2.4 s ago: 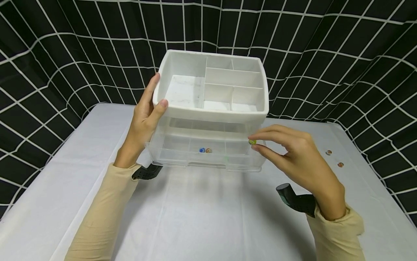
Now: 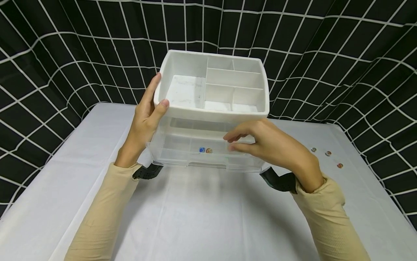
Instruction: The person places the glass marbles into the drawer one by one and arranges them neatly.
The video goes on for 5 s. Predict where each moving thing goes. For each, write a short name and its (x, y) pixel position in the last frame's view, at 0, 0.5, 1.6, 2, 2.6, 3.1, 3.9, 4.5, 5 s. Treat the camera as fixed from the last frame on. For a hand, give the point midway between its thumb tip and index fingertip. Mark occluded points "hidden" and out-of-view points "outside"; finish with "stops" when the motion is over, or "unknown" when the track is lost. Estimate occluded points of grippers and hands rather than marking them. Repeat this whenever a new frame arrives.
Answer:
right hand: (232, 147) (247, 142) (274, 143) (284, 144) (295, 137) (298, 136) (303, 136) (305, 137) (309, 140)

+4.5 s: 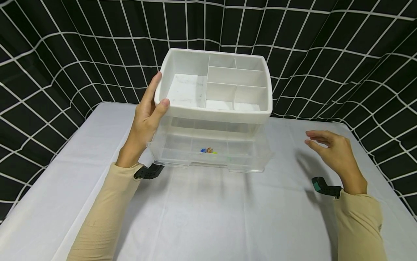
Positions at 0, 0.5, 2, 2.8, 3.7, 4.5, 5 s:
clear glass marble with brownish swirl: (318, 150) (318, 150) (318, 150) (315, 154) (312, 152) (311, 149) (308, 146)
right hand: (310, 137) (314, 140) (321, 149) (320, 154) (318, 153) (314, 149) (311, 146)

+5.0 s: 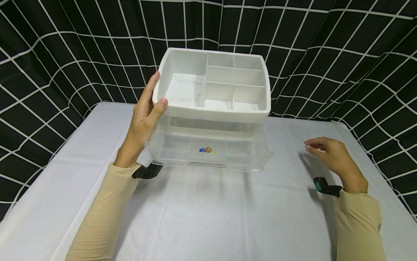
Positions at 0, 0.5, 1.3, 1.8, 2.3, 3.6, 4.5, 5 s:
clear glass marble with brownish swirl: (307, 146) (304, 143) (300, 140) (297, 138) (294, 137) (284, 139) (275, 138) (254, 135)
right hand: (310, 145) (308, 143) (303, 141) (301, 139) (297, 138) (288, 141) (277, 139) (258, 138)

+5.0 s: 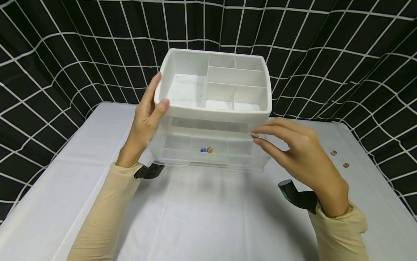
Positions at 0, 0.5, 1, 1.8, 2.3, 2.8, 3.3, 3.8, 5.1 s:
clear glass marble with brownish swirl: (255, 136) (239, 138) (233, 144) (224, 149) (218, 152) stops
right hand: (259, 138) (245, 140) (237, 147) (232, 148) (241, 142) (260, 139) (274, 140) (281, 143) (299, 138)

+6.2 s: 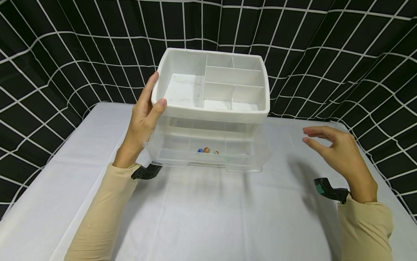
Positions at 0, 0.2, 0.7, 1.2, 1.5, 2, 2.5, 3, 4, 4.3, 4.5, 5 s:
right hand: (307, 135) (310, 135) (314, 136) (320, 138) (321, 140) (326, 144) (332, 149) (337, 152) (343, 162) stops

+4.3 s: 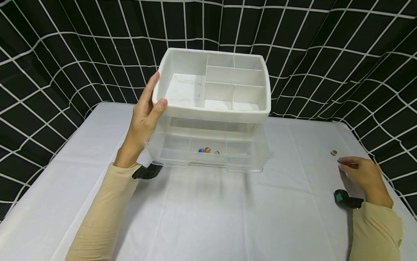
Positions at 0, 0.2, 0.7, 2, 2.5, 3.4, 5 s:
red-orange glass marble: hidden (343, 165) (342, 164) (331, 154) (327, 148) (319, 144) (308, 139)
right hand: (345, 164) (347, 164) (347, 164) (333, 153) (329, 149) (321, 144) (311, 140)

